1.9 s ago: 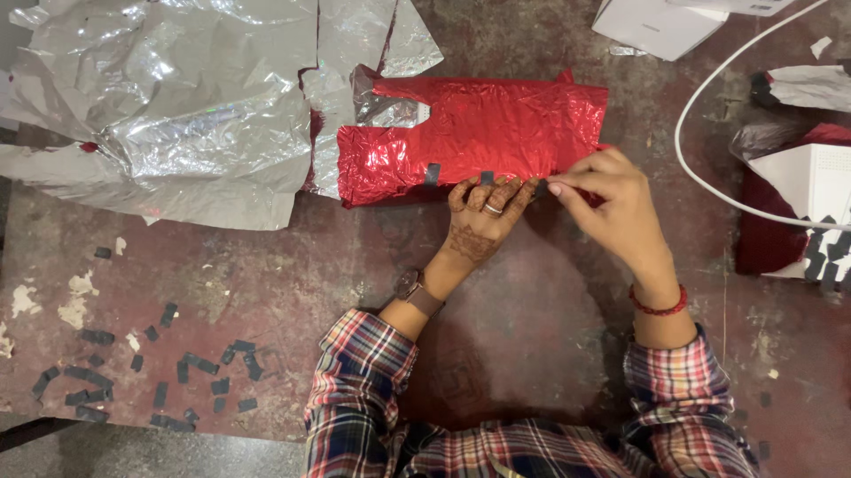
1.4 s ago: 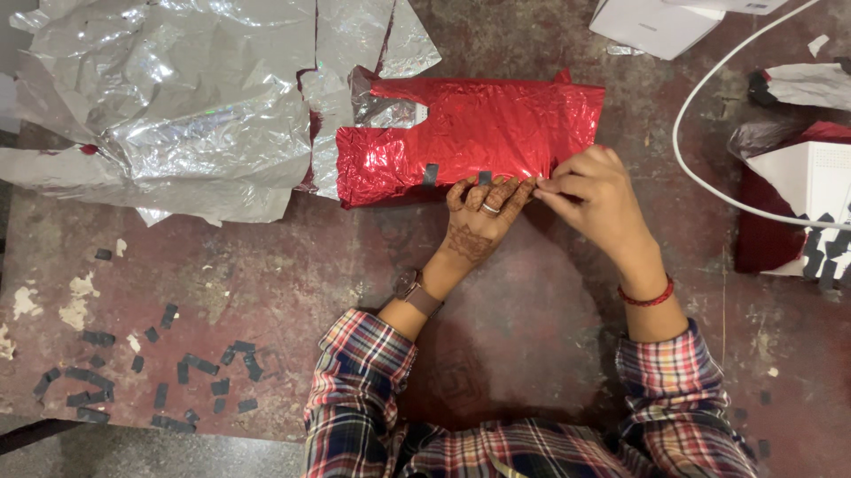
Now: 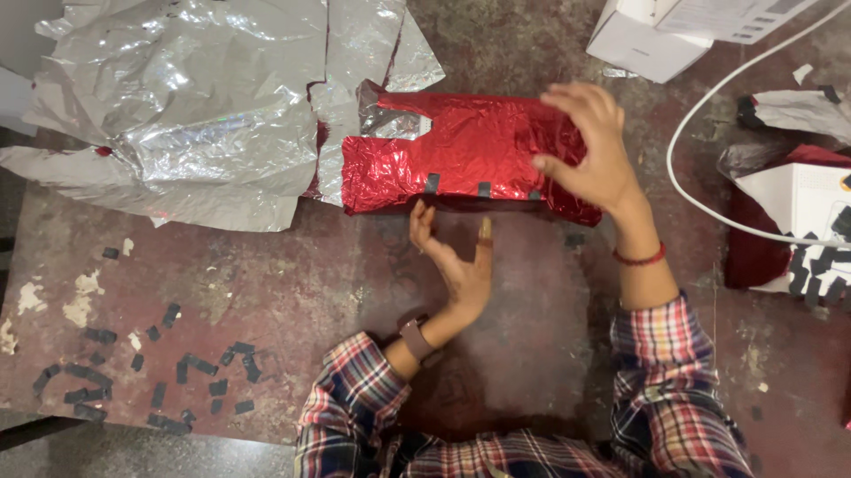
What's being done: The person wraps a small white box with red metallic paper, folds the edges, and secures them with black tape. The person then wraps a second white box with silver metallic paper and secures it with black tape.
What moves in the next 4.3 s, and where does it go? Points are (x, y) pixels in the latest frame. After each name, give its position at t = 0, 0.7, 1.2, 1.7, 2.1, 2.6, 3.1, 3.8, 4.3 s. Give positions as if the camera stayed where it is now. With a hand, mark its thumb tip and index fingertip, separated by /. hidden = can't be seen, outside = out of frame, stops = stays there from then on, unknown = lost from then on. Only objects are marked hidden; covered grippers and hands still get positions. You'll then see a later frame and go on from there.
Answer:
box wrapped in red metallic paper: (476, 150) (474, 185) (474, 183) (476, 165) (504, 166) (507, 178) stops
piece of black tape: (535, 194) (455, 239) (446, 238) hidden hidden hidden hidden hidden hidden
left hand: (487, 225)/(421, 208) (421, 179)/(390, 170) (441, 171)/(424, 143) (456, 191)/(400, 122) (472, 225)/(406, 113) (483, 244)/(415, 116) (491, 202)/(418, 79) (461, 187)/(447, 75) (455, 158)/(432, 90)
right hand: (532, 162)/(548, 99) (576, 156)/(544, 152) (534, 152)/(515, 153) (539, 188)/(553, 111) (556, 220)/(564, 123) (556, 236)/(573, 111) (596, 249)/(642, 141) (466, 276)/(482, 200) (468, 267)/(477, 194)

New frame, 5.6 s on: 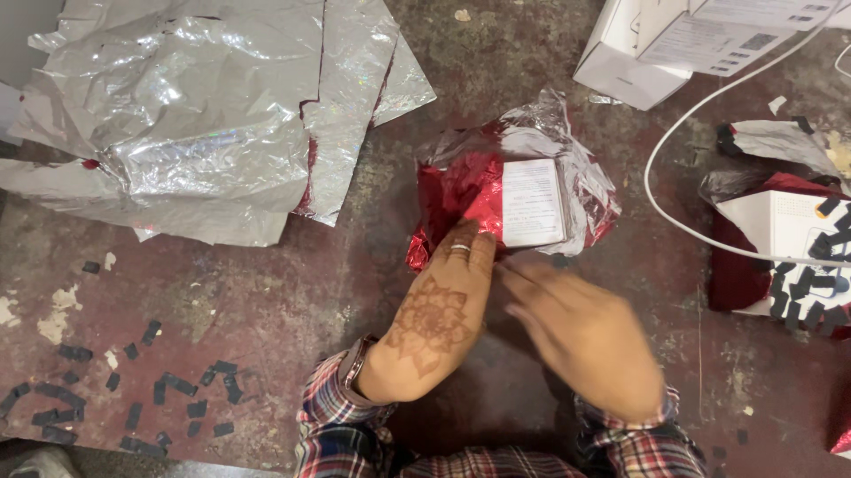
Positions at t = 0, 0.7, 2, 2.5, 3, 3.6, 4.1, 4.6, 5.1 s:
left hand: (467, 296)/(480, 236) (481, 297)/(491, 242) (542, 302)/(536, 231) (540, 291)/(523, 224) (538, 303)/(527, 223) (541, 306)/(512, 229) (533, 299)/(506, 238) (526, 300)/(506, 238) (526, 239)/(509, 187)
right hand: (516, 316)/(513, 277) (562, 233)/(575, 212) (544, 197)/(575, 192) (548, 250)/(619, 156) (557, 223)/(576, 218) (542, 232)/(559, 219) (551, 244)/(541, 218) (551, 283)/(524, 215) (538, 281)/(530, 228)

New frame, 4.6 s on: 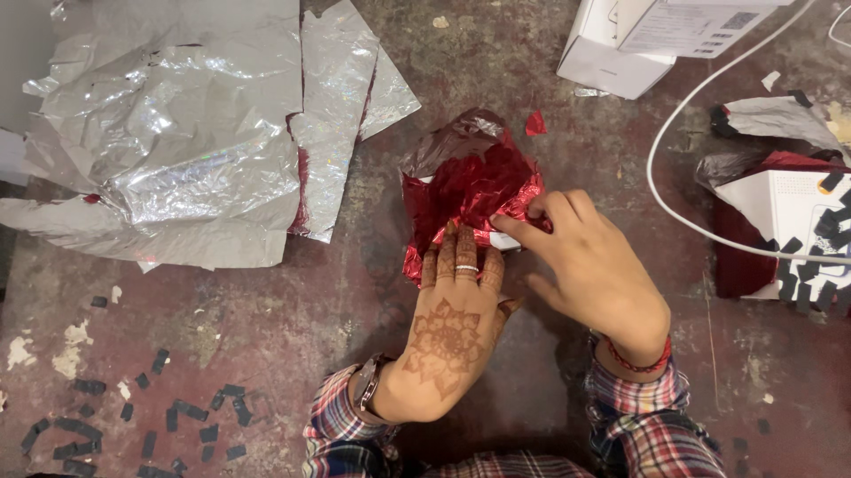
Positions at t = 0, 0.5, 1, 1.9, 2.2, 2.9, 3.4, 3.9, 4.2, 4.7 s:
box wrapped in red metallic paper: (476, 206) (477, 201) (503, 206) (473, 204) (470, 203) (475, 204) (475, 203) (475, 205) (473, 207) (475, 216)
left hand: (510, 302)/(486, 242) (499, 242)/(478, 192) (492, 126)/(481, 108) (457, 283)/(452, 226) (471, 278)/(463, 217) (445, 235)/(435, 210) (455, 257)/(462, 216) (454, 275)/(467, 219) (450, 240)/(420, 185) (479, 212)/(457, 156)
right hand: (534, 282)/(500, 218) (521, 282)/(507, 230) (510, 278)/(497, 230) (510, 289)/(487, 216) (495, 295)/(480, 214) (489, 293)/(479, 215) (502, 308)/(488, 222) (497, 302)/(487, 215) (493, 300)/(486, 216) (504, 293)/(501, 206)

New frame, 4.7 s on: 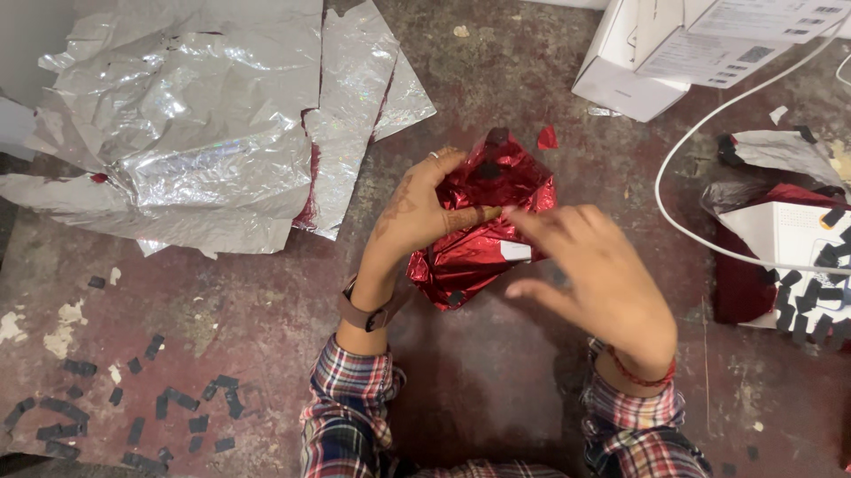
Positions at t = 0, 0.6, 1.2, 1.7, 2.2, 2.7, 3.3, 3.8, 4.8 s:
box wrapped in red metallic paper: (488, 219) (490, 217) (496, 221) (493, 216) (489, 216) (490, 209) (494, 197) stops
left hand: (491, 216)/(473, 160) (490, 212)/(483, 159) (466, 218)/(493, 198) (488, 256)/(492, 188) (462, 235)/(468, 180) (460, 218)/(470, 182) (472, 240)/(484, 192) (470, 231)/(483, 206) (487, 213)/(483, 201)
right hand: (512, 296)/(515, 210) (522, 213)/(528, 184) (540, 221)/(516, 193) (526, 259)/(510, 195) (525, 260)/(513, 181) (531, 241)/(515, 188) (528, 226)/(523, 180) (524, 246)/(512, 196) (516, 225)/(520, 210)

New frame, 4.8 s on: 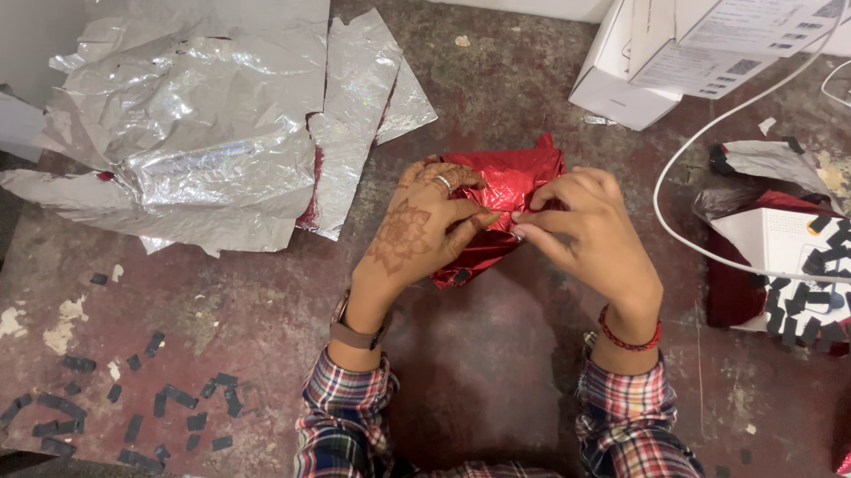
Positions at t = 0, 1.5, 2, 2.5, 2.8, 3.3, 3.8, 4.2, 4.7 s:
piece of black tape: hidden hidden hidden hidden hidden (559, 256) (502, 223) (486, 217) (482, 220)
left hand: (490, 224)/(486, 212) (486, 228)/(482, 210) (485, 230)/(482, 210) (481, 228)/(482, 211) (485, 229)/(484, 211) (482, 228)/(481, 212) (482, 231)/(490, 210) (481, 231)/(491, 192) (462, 221)/(489, 188)
right hand: (519, 236)/(523, 221) (818, 211)/(847, 200) (831, 205)/(835, 207) (839, 199)/(826, 207) (761, 196)/(753, 192) (566, 256)/(557, 244) (516, 228)/(518, 216) (499, 228)/(493, 214) (499, 233)/(489, 218)

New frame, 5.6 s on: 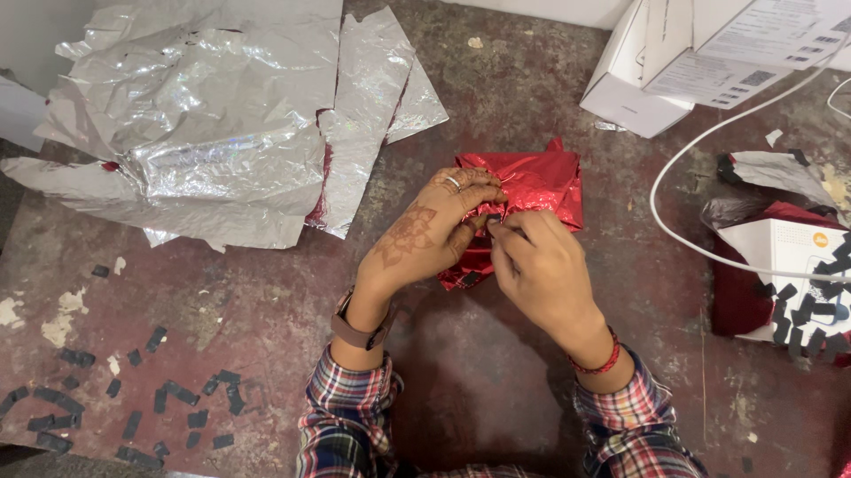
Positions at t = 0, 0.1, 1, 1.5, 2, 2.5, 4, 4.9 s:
piece of black tape: (492, 222) (493, 222) (493, 240) (490, 237) (492, 235) (494, 232) hidden hidden
white box covered with black tape strips: (786, 281) (786, 281) (786, 281) (786, 281) (786, 281) (786, 281) (788, 278) (674, 250)
left hand: (471, 220)/(500, 188) (484, 219)/(501, 189) (495, 218)/(498, 194) (495, 218)/(499, 197) (495, 217)/(499, 200) (487, 218)/(497, 200) (527, 242)/(543, 211) (540, 243)/(543, 213)
right hand: (496, 241)/(492, 228) (496, 241)/(493, 232) (492, 230)/(510, 229) (493, 235)/(512, 238) (496, 233)/(511, 237) (526, 261)/(534, 220) outside (723, 210)/(733, 204)

